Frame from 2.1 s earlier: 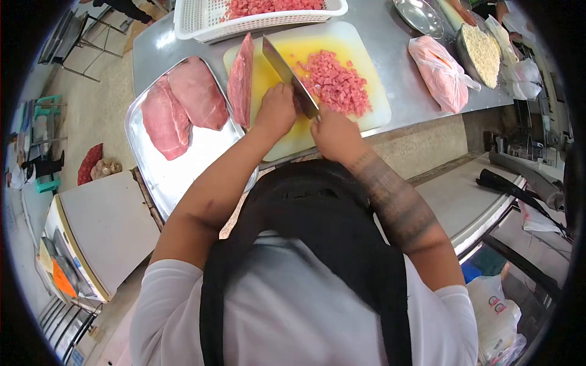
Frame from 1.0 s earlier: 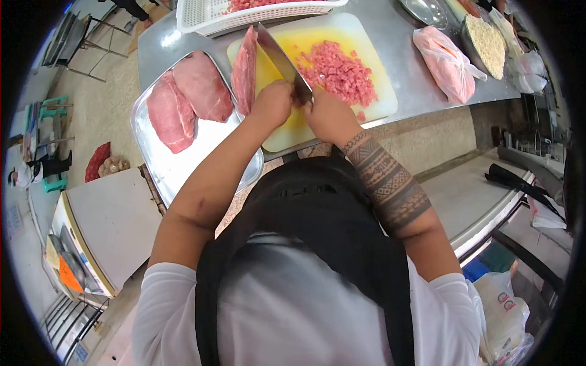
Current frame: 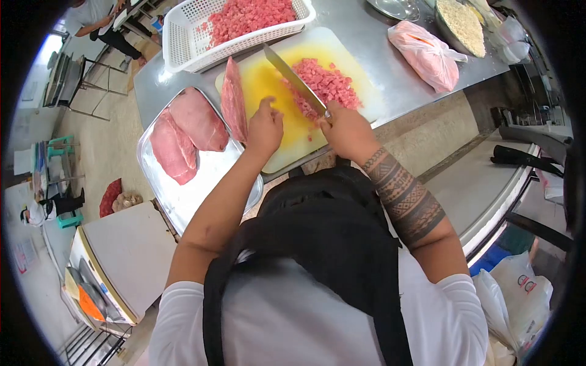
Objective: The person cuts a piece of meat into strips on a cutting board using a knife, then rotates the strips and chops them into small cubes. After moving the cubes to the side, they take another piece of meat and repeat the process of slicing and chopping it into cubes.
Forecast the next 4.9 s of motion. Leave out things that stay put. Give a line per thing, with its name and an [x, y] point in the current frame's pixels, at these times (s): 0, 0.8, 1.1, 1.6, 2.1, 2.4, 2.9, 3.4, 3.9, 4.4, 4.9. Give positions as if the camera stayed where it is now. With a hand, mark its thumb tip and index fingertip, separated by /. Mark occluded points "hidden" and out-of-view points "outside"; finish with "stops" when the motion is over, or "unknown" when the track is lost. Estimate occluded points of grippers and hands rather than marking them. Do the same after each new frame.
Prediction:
steel cleaver: [297, 81] [369, 95] [376, 62] [367, 61] [370, 66] [366, 65] [363, 70] [383, 97] [387, 113] [377, 104] [332, 87]
pile of diced meat: [324, 90] [321, 94] [321, 94] [321, 94] [321, 94] [321, 94] [321, 94] [321, 94] [321, 94] [319, 95] [307, 92]
left hand: [281, 115]/[275, 105] [302, 97]/[289, 69] [259, 44]/[249, 41] [293, 112]/[279, 89] [287, 108]/[272, 85] [207, 66]/[207, 71] [224, 72]/[226, 78] [228, 47]/[221, 49] [248, 52]/[234, 53] [363, 124]/[349, 85] [352, 108]/[338, 83]
right hand: [323, 122]/[332, 117] [419, 132]/[422, 117] [395, 107]/[394, 106] [379, 105]/[380, 104] [382, 113]/[384, 111] [381, 115]/[386, 106] [381, 116]/[385, 107] [403, 139]/[401, 139] [397, 152]/[393, 147] [391, 140]/[389, 137] [349, 133]/[348, 132]

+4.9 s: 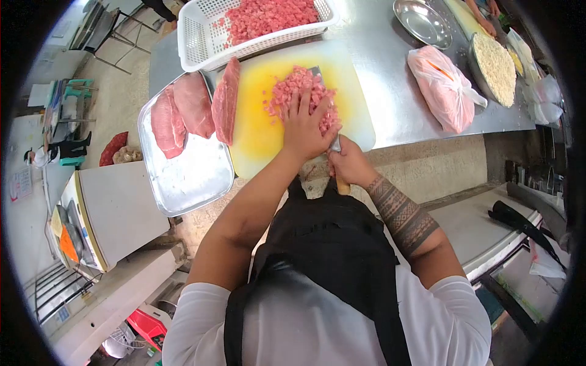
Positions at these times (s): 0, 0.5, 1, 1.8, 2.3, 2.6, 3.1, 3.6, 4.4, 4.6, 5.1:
steel cleaver: [322, 101] [311, 32] [384, 146] [356, 97] [297, 88] [283, 98] [352, 123] [300, 103] [269, 115] [273, 112] [274, 116]
long piece of raw meat: [225, 101] [225, 101] [225, 101] [225, 101] [225, 101] [225, 101] [225, 101] [227, 102] [262, 117] stops
pile of diced meat: [301, 99] [293, 23] [285, 98] [337, 99] [304, 112] [282, 49] hidden hidden hidden hidden hidden
left hand: [337, 126]/[328, 97] [322, 33]/outside [313, 147]/[316, 105] [338, 100]/[345, 69] [309, 119]/[291, 89] [287, 49]/[262, 25] [244, 25]/[242, 22] [217, 96]/[226, 100] [271, 129]/[258, 130] [261, 132]/[242, 121] [268, 129]/[244, 114]
right hand: [328, 152]/[328, 150] [318, 70]/[318, 70] [383, 187]/[384, 179] [356, 138]/[358, 135] [291, 145]/[296, 142] [285, 143]/[290, 137] [358, 170]/[360, 167] [329, 139]/[335, 135] [312, 149]/[313, 142] [319, 148]/[315, 135] [320, 158]/[314, 141]

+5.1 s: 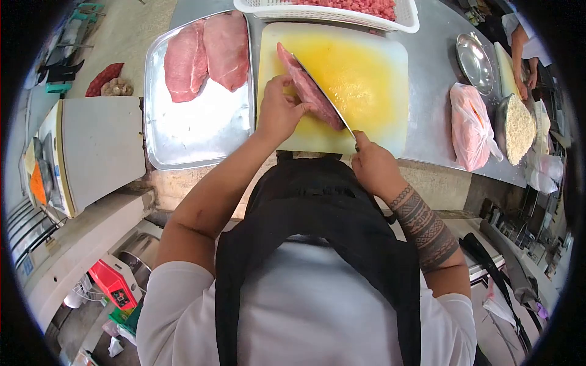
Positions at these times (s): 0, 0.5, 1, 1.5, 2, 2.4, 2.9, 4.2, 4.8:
steel cleaver: [324, 94] [331, 85] [311, 76] [296, 58] [308, 73] [315, 83] [316, 80] [284, 57] [319, 72]
long piece of raw meat: [309, 89] [311, 90] [306, 83] [306, 73] [310, 77] [313, 78] [317, 74] [313, 66] [314, 77]
left hand: [313, 105]/[290, 80] [307, 90]/[300, 69] [306, 92]/[298, 70] [301, 82]/[295, 65] [303, 84]/[294, 67] [306, 85]/[294, 64] [301, 86]/[292, 64] [297, 83]/[289, 66] [306, 79]/[287, 63]
right hand: [358, 154]/[356, 135] [371, 156]/[373, 144] [354, 142]/[354, 131] [334, 113]/[337, 108] [342, 132]/[345, 128] [354, 148]/[355, 142] [363, 154]/[367, 145] [325, 111]/[325, 105] [358, 124]/[361, 114]

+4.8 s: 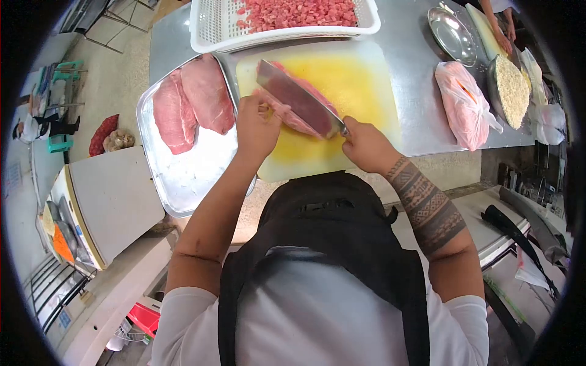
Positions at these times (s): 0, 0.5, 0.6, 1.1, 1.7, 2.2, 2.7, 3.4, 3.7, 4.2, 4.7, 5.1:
steel cleaver: [298, 99] [339, 86] [328, 95] [292, 114] [258, 90] [287, 98] [309, 98] [304, 108] [311, 106] [307, 110] [291, 97] [270, 92]
long piece of raw meat: [295, 104] [296, 101] [296, 101] [295, 99] [294, 92] [298, 91] [295, 99] [297, 93] stops
left hand: [287, 110]/[266, 98] [272, 118]/[255, 110] [266, 125]/[244, 113] [272, 118]/[268, 104] [268, 115]/[267, 103] [278, 109]/[269, 95] [285, 108]/[276, 94] [283, 112]/[278, 98] [286, 110]/[276, 94] [282, 109]/[275, 98] [283, 106]/[275, 101] [279, 110]/[278, 104]
right hand: [347, 141]/[349, 129] [375, 153]/[379, 146] [369, 158]/[374, 151] [348, 169]/[351, 160] [309, 138]/[309, 129] [332, 143]/[335, 133] [351, 158]/[360, 151] [356, 162]/[361, 154] [359, 163]/[364, 155] [357, 165]/[362, 157] [338, 147]/[342, 136] [318, 136]/[318, 125]

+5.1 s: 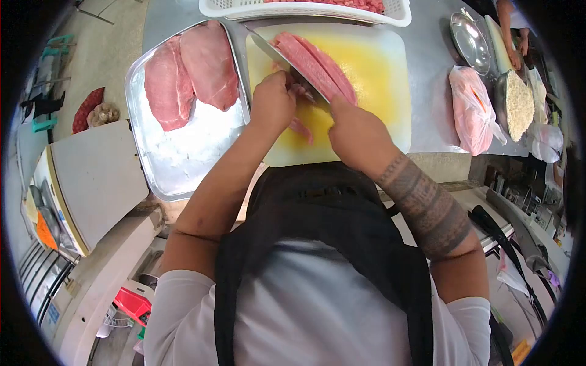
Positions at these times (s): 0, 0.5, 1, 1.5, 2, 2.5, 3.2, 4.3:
steel cleaver: [289, 69] [296, 69] [393, 90] [411, 107] [413, 106] [336, 114] [286, 107] [398, 116]
long piece of raw meat: [315, 71] [317, 69] [319, 78] [317, 76] [326, 82] [314, 75] [314, 75] [319, 78]
left hand: [292, 90]/[291, 83] [297, 87]/[293, 80] [330, 118]/[331, 103] [341, 139]/[347, 132] [327, 76]/[334, 72] [283, 120]/[277, 106] [282, 121]/[279, 114] [302, 103]/[313, 89]
right hand: [338, 124]/[339, 112] [338, 120]/[342, 110] [406, 161]/[411, 156] [401, 163]/[408, 161] [400, 161]/[408, 158] [368, 185]/[375, 175] [332, 164]/[334, 151] [393, 177]/[399, 174]

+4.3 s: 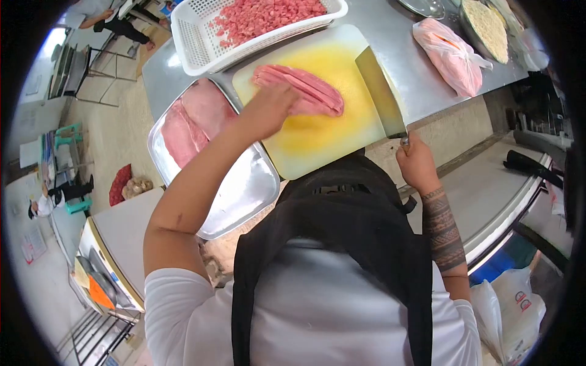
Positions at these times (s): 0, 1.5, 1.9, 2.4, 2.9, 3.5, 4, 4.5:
steel cleaver: [380, 92] [350, 85] [349, 91] [327, 78] [308, 67] [327, 85] [306, 74] [297, 72]
long piece of raw meat: [300, 91] [299, 117] [297, 117] [291, 120] stops
left hand: [293, 116]/[296, 101] [331, 95]/[309, 81] [328, 89]/[316, 79] [324, 91]/[313, 83] [318, 92]/[312, 86] [315, 98]/[309, 87] [312, 96]/[306, 89] [310, 94]/[303, 89]
right hand: [402, 148]/[406, 143] [385, 126]/[384, 115] [386, 135]/[384, 122] [364, 123]/[365, 114] [346, 108]/[347, 99] [367, 126]/[370, 117] [345, 112]/[349, 106] [334, 107]/[332, 94]

